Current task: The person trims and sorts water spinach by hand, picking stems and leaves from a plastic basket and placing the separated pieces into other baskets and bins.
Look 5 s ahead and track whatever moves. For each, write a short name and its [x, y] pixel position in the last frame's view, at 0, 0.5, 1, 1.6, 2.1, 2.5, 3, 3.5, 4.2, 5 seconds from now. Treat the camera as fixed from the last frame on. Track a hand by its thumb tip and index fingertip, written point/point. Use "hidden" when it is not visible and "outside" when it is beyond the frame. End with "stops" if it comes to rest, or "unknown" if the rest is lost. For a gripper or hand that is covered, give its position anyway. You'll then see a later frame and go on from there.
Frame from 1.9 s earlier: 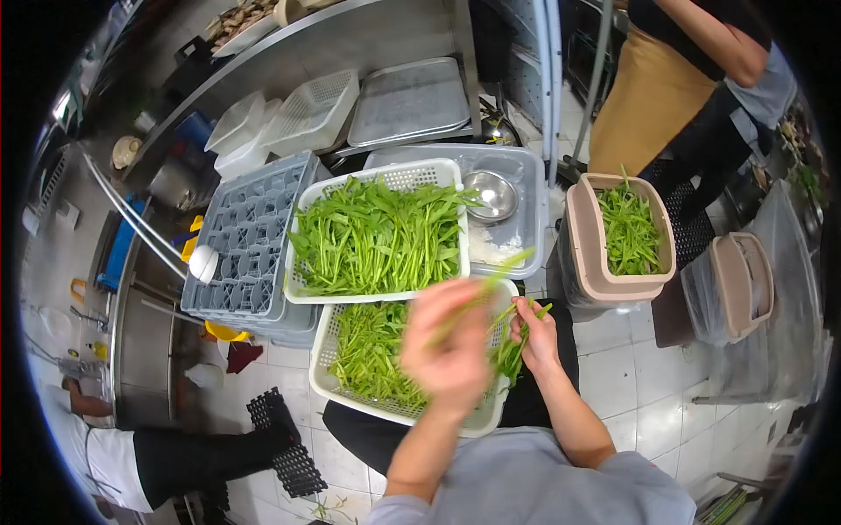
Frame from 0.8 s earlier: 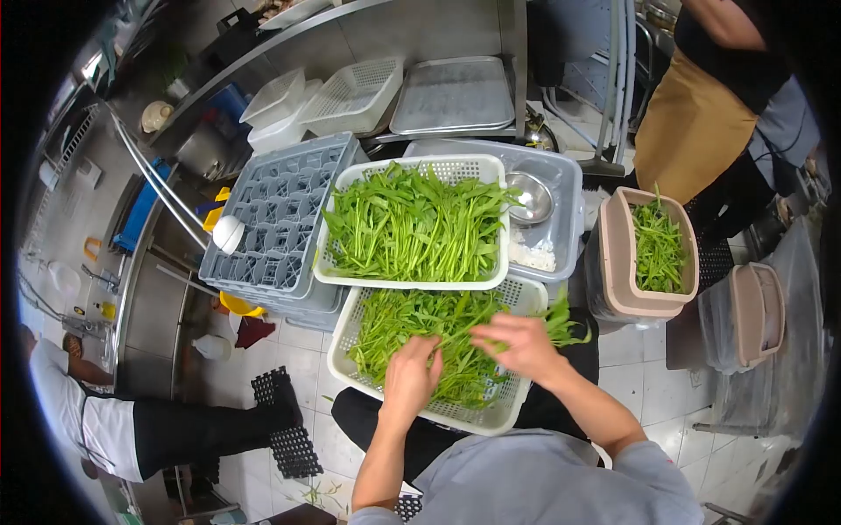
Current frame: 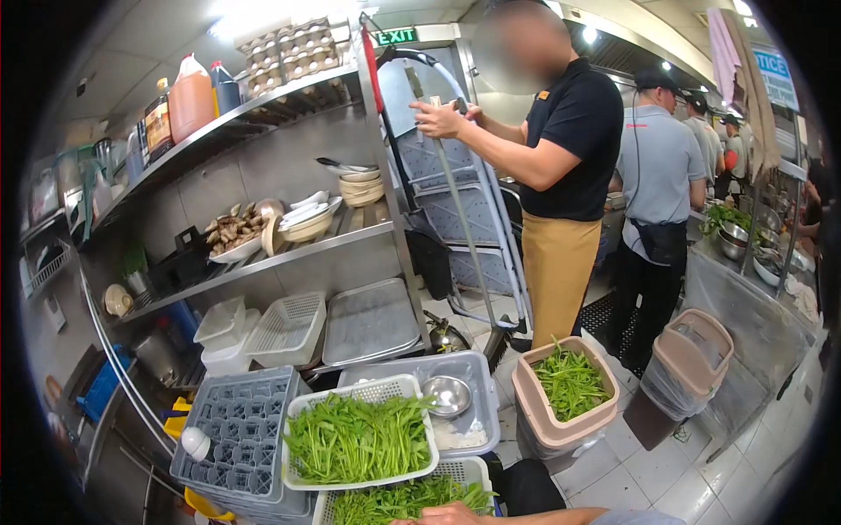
bunch of water spinach stems: [479, 489] [487, 491] [496, 493] [494, 498] [533, 498] [532, 507] [513, 505] [508, 505] [474, 487] [460, 486]
single water spinach stalk: [453, 520] [556, 485] [472, 495] [470, 512] [517, 505] hidden hidden hidden hidden hidden
left hand: outside/[410, 521] [525, 467]/[516, 447] [471, 483]/[468, 466] [468, 485]/[467, 477] [521, 454]/[523, 447] [532, 410]/[527, 394] outside outside outside outside/[395, 523]
right hand: outside/[415, 523] [457, 505]/[456, 496] [480, 469]/[474, 469] [473, 480]/[468, 466] [512, 487]/[507, 467] [527, 479]/[521, 478] [514, 465]/[507, 468] [493, 478]/[491, 477] [433, 503]/[430, 498] outside/[405, 519]

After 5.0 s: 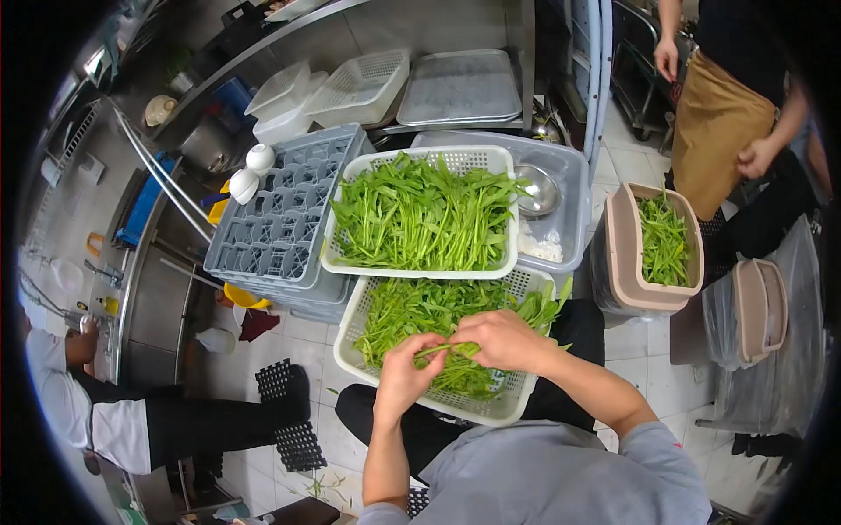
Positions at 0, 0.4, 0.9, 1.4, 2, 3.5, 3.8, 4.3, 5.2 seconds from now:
bunch of water spinach stems: [536, 315] [543, 330] [592, 360] [595, 333] [559, 332] [565, 331] [567, 331] [579, 328] [578, 347]
single water spinach stalk: [447, 348] [467, 355] [523, 330] [573, 305] hidden hidden hidden hidden hidden
left hand: [444, 355]/[441, 342] [462, 357]/[462, 351] [682, 256]/[695, 230] [537, 311]/[544, 305] [460, 342]/[467, 331] [519, 346]/[520, 333] [517, 342]/[518, 333] [476, 315]/[478, 310] [467, 345]/[468, 338]
right hand: [467, 354]/[456, 340] [472, 365]/[474, 353] [557, 326]/[558, 319] [604, 291]/[593, 291] [587, 280]/[576, 284] [599, 292]/[588, 290] [597, 297]/[586, 295] [615, 290]/[605, 289] [618, 298]/[604, 297]

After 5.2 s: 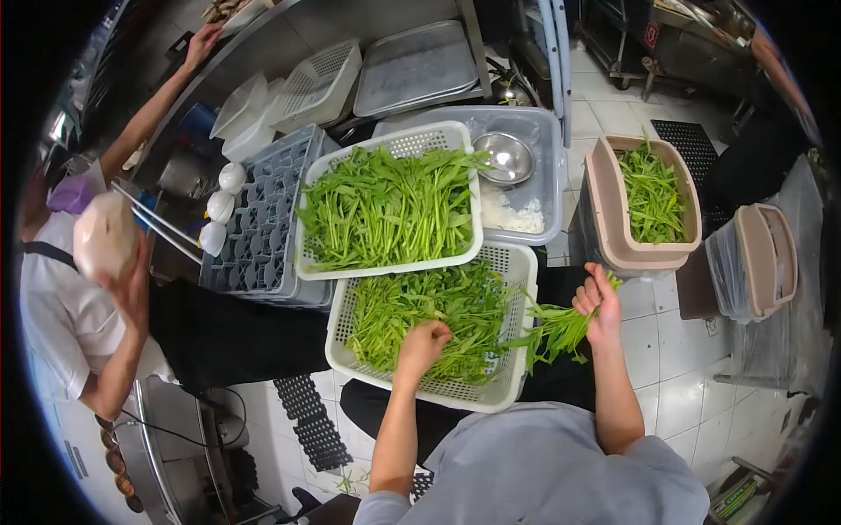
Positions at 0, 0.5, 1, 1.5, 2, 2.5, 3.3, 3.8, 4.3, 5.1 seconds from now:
bunch of water spinach stems: [562, 325] [556, 324] [512, 308] [556, 309] [539, 260] [523, 225] [529, 229] [532, 255] [533, 260] [549, 266]
white perforated basket of aligned stems: [390, 203] [390, 203] [390, 203] [390, 203] [384, 194] [388, 187] [390, 182] [400, 202] stops
left hand: [449, 333]/[450, 325] [406, 334]/[403, 325] [428, 335]/[426, 325] [383, 374]/[364, 375] [413, 379]/[416, 368] [404, 384]/[410, 372] [402, 387]/[408, 373] [422, 377]/[421, 370] [428, 380]/[430, 376] [427, 392]/[429, 379]
right hand: [601, 267]/[585, 268] [573, 267]/[563, 267] [443, 339]/[438, 326] [489, 321]/[489, 310] [486, 183]/[494, 196] [470, 183]/[477, 188] [476, 180]/[484, 184] [483, 209]/[482, 206] [492, 208]/[494, 214] [509, 211]/[512, 214]

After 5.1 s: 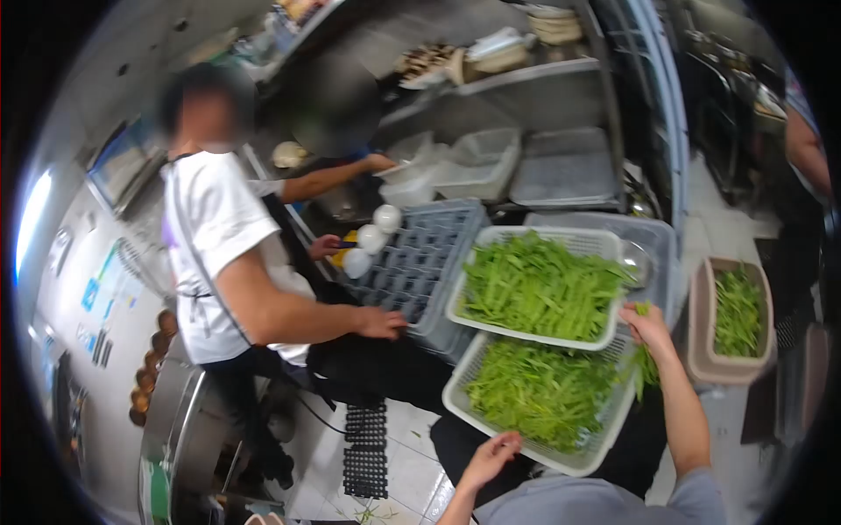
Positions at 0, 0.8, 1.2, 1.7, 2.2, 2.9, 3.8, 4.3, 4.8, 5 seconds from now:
bunch of water spinach stems: [644, 360] [640, 299] [592, 308] [585, 313] [540, 182] hidden hidden hidden hidden hidden
left hand: [515, 443]/[518, 435] [524, 428]/[527, 418] [516, 433]/[519, 425] [514, 432]/[517, 425] [515, 433]/[518, 425] [519, 413]/[519, 406] [553, 399]/[534, 376] [546, 394]/[526, 376] [542, 422]/[542, 412] [556, 438]/[563, 424]
right hand: [625, 310]/[626, 313] [681, 237]/[670, 232] [639, 240]/[625, 239] [621, 243]/[607, 242] [509, 182]/[514, 155] [596, 412]/[595, 407] [595, 407]/[594, 401] [584, 415]/[587, 396] [538, 407]/[579, 389] [562, 407]/[590, 389]

